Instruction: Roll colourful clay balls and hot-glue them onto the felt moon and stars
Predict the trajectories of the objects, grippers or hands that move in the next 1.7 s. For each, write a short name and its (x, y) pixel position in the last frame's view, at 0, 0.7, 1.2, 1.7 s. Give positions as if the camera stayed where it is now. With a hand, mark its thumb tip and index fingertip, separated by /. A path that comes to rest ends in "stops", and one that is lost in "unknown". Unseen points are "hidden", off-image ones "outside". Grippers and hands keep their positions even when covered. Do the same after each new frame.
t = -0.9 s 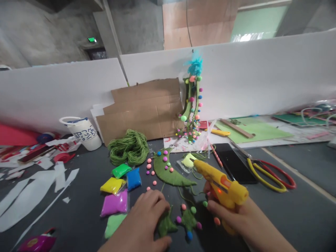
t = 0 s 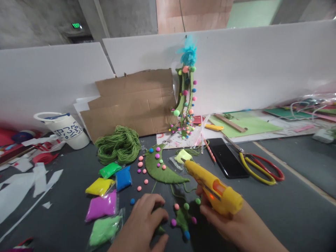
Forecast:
yellow hot glue gun: (216, 189) (218, 189) (219, 190) (189, 198)
green felt star: (159, 228) (151, 225) stops
salmon pink clay ball: (139, 188) (139, 188) (139, 187) (142, 220)
left hand: (156, 235)/(167, 225) (133, 185)/(136, 190) (138, 188)/(140, 190) (148, 215)/(146, 217)
right hand: (202, 208)/(197, 193) (202, 208)/(196, 189) (203, 207)/(196, 191) (170, 231)/(162, 202)

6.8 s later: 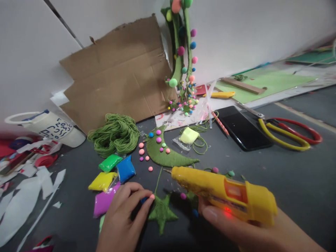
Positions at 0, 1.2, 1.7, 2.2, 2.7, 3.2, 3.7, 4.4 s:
yellow hot glue gun: (226, 194) (220, 194) (222, 194) (221, 194) (222, 195) (220, 193) (229, 177) (229, 184)
green felt star: (162, 212) (163, 214) (163, 213) (163, 214) (163, 215) (162, 216) (160, 226) (160, 226)
salmon pink clay ball: (152, 197) (156, 198) (155, 198) (155, 199) (155, 198) (155, 200) (153, 205) (153, 205)
left hand: (154, 202)/(154, 199) (155, 203)/(158, 198) (154, 204)/(157, 196) (154, 203)/(158, 196) (154, 203)/(158, 196) (154, 204)/(157, 197) (138, 179)/(142, 179) (138, 161)/(144, 160)
right hand: (203, 207)/(183, 188) (202, 215)/(183, 183) (202, 212)/(185, 188) (200, 211)/(186, 192) (201, 210)/(189, 198) (198, 210)/(184, 192) (205, 188)/(202, 190) (205, 202)/(191, 179)

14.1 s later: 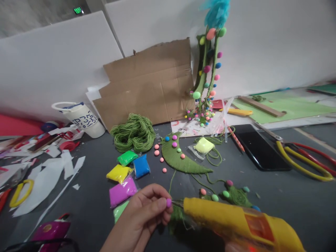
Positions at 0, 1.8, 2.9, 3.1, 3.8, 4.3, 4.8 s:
yellow hot glue gun: hidden (242, 202) (246, 201) (246, 201) (247, 202) (248, 205) (274, 197)
green felt star: (177, 218) (177, 218) (186, 216) (186, 217) (190, 219) (190, 223) (187, 224)
purple clay ball: (169, 202) (173, 201) (187, 198) (187, 198) (189, 198) (187, 199) (186, 200)
left hand: (170, 200)/(168, 201) (175, 203)/(173, 204) (184, 201)/(187, 202) (183, 201)/(188, 200) (186, 202)/(189, 200) (185, 203)/(188, 209) (183, 204)/(187, 199)

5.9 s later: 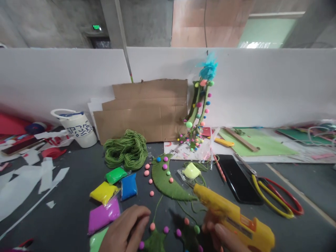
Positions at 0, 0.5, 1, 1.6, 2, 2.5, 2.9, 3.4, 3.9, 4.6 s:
yellow hot glue gun: hidden hidden (227, 217) (227, 220) (227, 222) (228, 223) (230, 219) (229, 218) (231, 218) (236, 220)
green felt star: (155, 241) (155, 245) outside outside outside outside (157, 250) stops
light green clay ball: (168, 173) (168, 173) (168, 173) (168, 173) (168, 173) (168, 173) (168, 173) (168, 173) (168, 173) (159, 180)
left hand: (145, 218)/(151, 216) (158, 227)/(156, 228) (157, 232)/(156, 238) (162, 231)/(162, 236) (163, 231)/(162, 238) (163, 231)/(162, 238) (153, 218)/(155, 216) (141, 204)/(142, 208) (156, 189)/(161, 190) (163, 186)/(163, 185)

